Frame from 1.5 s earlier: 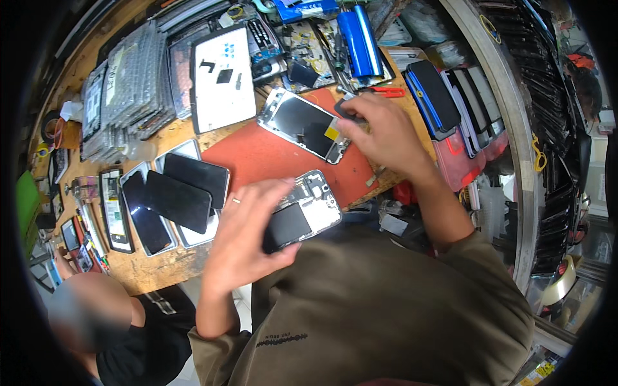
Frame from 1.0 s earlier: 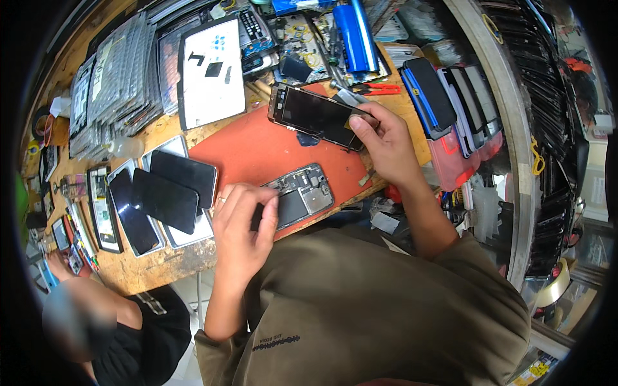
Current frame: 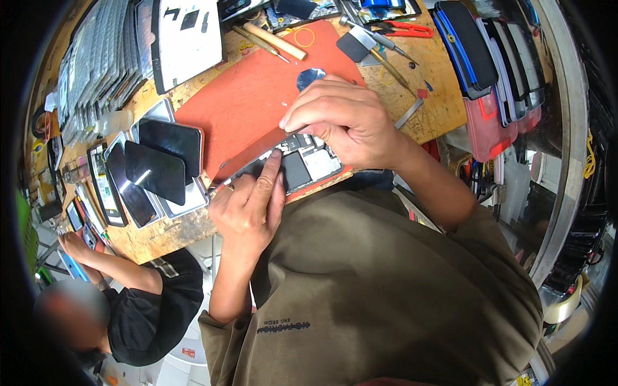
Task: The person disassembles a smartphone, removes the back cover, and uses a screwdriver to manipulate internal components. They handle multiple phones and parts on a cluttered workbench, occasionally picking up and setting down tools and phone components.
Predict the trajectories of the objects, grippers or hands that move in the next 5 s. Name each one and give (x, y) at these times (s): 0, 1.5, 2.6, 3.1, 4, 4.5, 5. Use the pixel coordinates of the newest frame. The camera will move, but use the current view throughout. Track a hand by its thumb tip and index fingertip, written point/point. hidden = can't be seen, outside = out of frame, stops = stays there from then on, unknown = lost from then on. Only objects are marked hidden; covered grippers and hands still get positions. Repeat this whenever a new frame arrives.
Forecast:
black phone display assembly: (263, 148) (270, 147) (258, 127) (259, 134) stops
left hand: (274, 181)/(275, 154) (280, 180)/(276, 149) (279, 171)/(280, 147) (293, 165)/(295, 131) stops
right hand: (299, 128)/(293, 127) (294, 134)/(284, 129) (311, 118)/(306, 104) (307, 120)/(303, 109) stops

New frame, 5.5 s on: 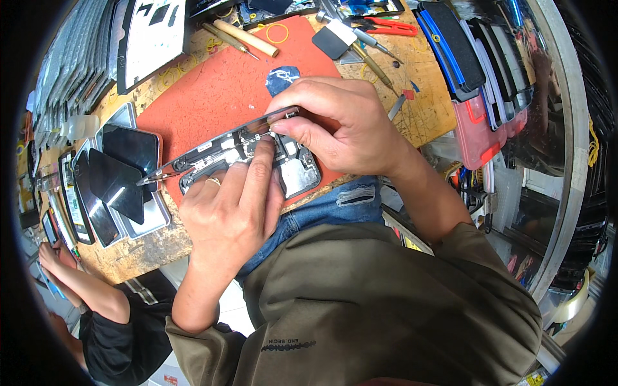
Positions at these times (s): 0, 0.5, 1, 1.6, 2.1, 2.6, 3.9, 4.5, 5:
open phone body with battery: (256, 178) (255, 177) (254, 176) (265, 182) (264, 182) (269, 181) (252, 194) (264, 168) (278, 161)
black phone display assembly: (220, 144) (220, 138) (220, 139) (233, 164) (236, 159) (237, 163) (250, 183) (260, 160) (272, 154)
left hand: (267, 174)/(266, 140) (268, 175)/(267, 141) (267, 178)/(266, 146) (255, 191)/(242, 162) (270, 189)/(246, 169) (272, 187)/(250, 172) (228, 233)/(214, 181) (268, 196)/(222, 152) (277, 191)/(230, 149)
right hand: (279, 124)/(274, 113) (278, 123)/(275, 109) (280, 122)/(276, 111) (292, 138)/(285, 130) (310, 139)/(287, 133) (307, 141)/(286, 133) (299, 201)/(283, 163) (301, 171)/(253, 119) (313, 165)/(268, 105)

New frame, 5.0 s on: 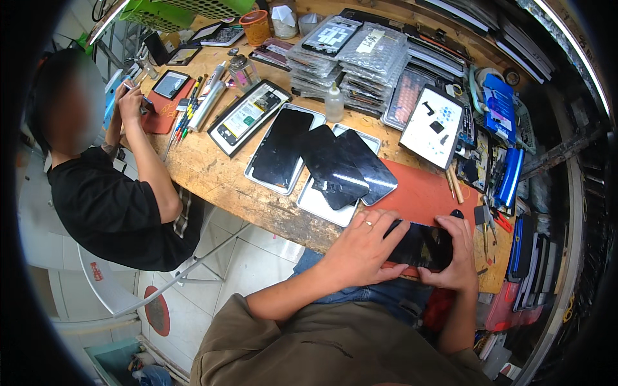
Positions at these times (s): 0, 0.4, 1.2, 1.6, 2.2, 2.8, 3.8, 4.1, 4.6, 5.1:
open phone body with battery: (417, 251) (416, 251) (411, 250) (408, 249) (408, 247) (408, 250) (407, 253) (406, 262) stops
black phone display assembly: (417, 245) (417, 245) (412, 245) (410, 245) (410, 243) (409, 246) (408, 249) (407, 259) stops
white parts tray with black rim: (433, 126) (433, 126) (433, 126) (433, 126) (433, 126) (433, 126) (440, 156) (428, 187) (421, 181) (421, 181)
small L-shaped metal bracket: (429, 108) (429, 108) (429, 108) (429, 108) (429, 108) (429, 108) (427, 139) (414, 189) (410, 193) (417, 194)
left hand: (401, 266)/(406, 225) (402, 266)/(406, 224) (397, 266)/(403, 220) (393, 264)/(399, 220) (392, 264)/(399, 217) (392, 269)/(404, 211) (391, 273)/(402, 227) (388, 278)/(400, 238) (388, 277)/(400, 233) (367, 276)/(392, 236)
right hand: (422, 267)/(439, 221) (422, 268)/(439, 221) (417, 268)/(436, 220) (414, 267)/(437, 217) (414, 268)/(435, 217) (433, 250)/(457, 211) (467, 158)/(468, 144) (457, 171)/(451, 161) (429, 180)/(427, 172) (423, 197)/(427, 189)

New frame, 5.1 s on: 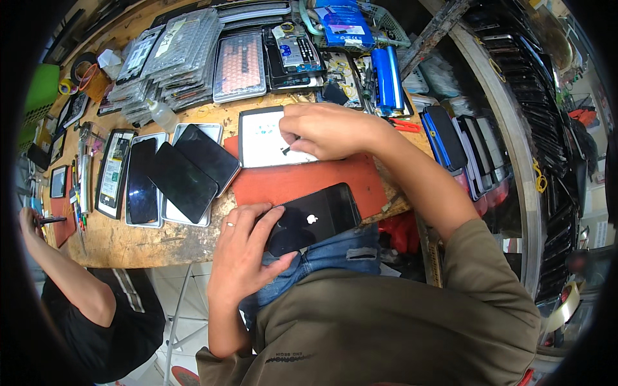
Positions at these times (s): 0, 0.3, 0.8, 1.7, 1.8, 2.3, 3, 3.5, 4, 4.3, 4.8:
open phone body with battery: (311, 223) (311, 224) (311, 224) (311, 222) (313, 220) (315, 217) (320, 217) stops
black phone display assembly: (311, 218) (310, 219) (311, 219) (308, 197) (308, 195) (309, 184) (300, 181) (303, 183) stops
small L-shaped metal bracket: (287, 151) hidden hidden hidden hidden (385, 162) (340, 200) (327, 204) stops
left hand: (286, 255)/(278, 207) (285, 258)/(280, 208) (282, 258)/(284, 208) (272, 219)/(269, 201) (272, 214)/(268, 194) (268, 202)/(268, 178) (286, 203)/(287, 197) (306, 208)/(310, 200) (305, 213)/(323, 199) stops
right hand: (296, 149)/(296, 140) (325, 135)/(325, 128) (293, 133)/(301, 127) (310, 138)/(312, 131) (315, 128)/(314, 123) (389, 163)/(386, 151) (351, 205)/(349, 196) (342, 218)/(340, 208) (342, 220)/(338, 210) (355, 216)/(352, 204) (348, 223)/(339, 210)

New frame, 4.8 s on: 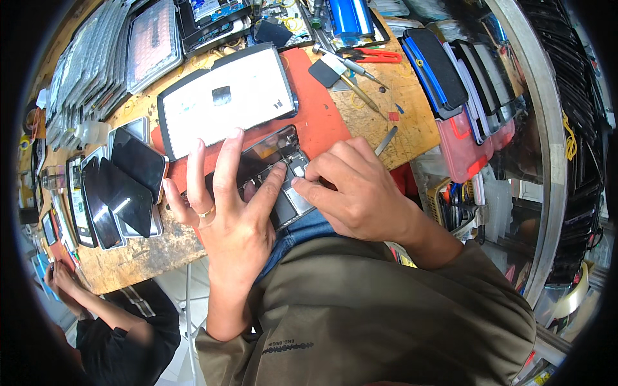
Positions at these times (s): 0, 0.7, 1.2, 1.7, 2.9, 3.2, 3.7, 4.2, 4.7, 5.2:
open phone body with battery: (284, 196) (283, 198) (282, 197) (286, 190) (285, 203) (289, 209) (300, 211) (296, 215) stops
black phone display assembly: (254, 160) (252, 159) (253, 162) (258, 164) (263, 188) (263, 194) (259, 202) (258, 197) stops
brass precision screwdriver: (361, 96) (361, 96) (361, 96) (349, 80) (292, 44) (303, 46) (295, 62) (282, 74) (274, 78) (277, 71)
left hand: (262, 189)/(278, 174) (262, 188)/(279, 174) (264, 195)/(282, 178) (274, 200)/(283, 177) (282, 200)/(293, 184) (280, 208)/(293, 188) (283, 217)/(293, 199) (288, 212)/(288, 203) (286, 208)/(289, 200) (286, 205)/(289, 200)
right hand: (317, 195)/(301, 184) (316, 200)/(297, 180) (319, 197)/(303, 176) (352, 87)/(356, 73) (282, 37)/(277, 21) (293, 38)/(290, 21) (288, 60)/(279, 35) (279, 81)/(263, 32) (275, 78)/(257, 28) (273, 74)/(260, 26)

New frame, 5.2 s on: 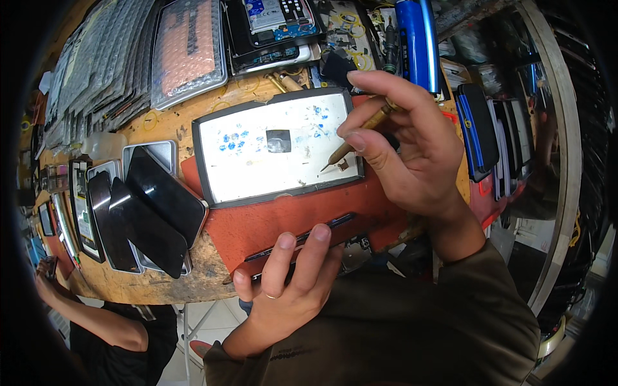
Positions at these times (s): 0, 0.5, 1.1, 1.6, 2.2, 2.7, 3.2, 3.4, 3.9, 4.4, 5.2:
open phone body with battery: (333, 261) (336, 254) (318, 252) (323, 248) (323, 248) (323, 250) stops
black phone display assembly: (297, 240) (298, 240) (299, 229) (296, 217) (295, 216) (294, 217) (293, 217) (292, 217) (293, 216) (293, 216) (295, 221)
brass precision screwdriver: (358, 136) (356, 138) (473, 150) (381, 221) (380, 217) (387, 225) (383, 225) (383, 225) (383, 225) (383, 225) (393, 240)
left hand: (325, 253)/(329, 249) (326, 253)/(329, 249) (326, 250)/(329, 236) stops
right hand: (349, 134)/(349, 75) (350, 136)/(342, 81) (470, 147)/(500, 69) (378, 213)/(390, 178) (376, 208)/(388, 175) (378, 216)/(394, 185) (372, 216)/(388, 188) (372, 216)/(388, 189) (373, 215)/(389, 188) (371, 216)/(388, 189) (381, 227)/(400, 208)

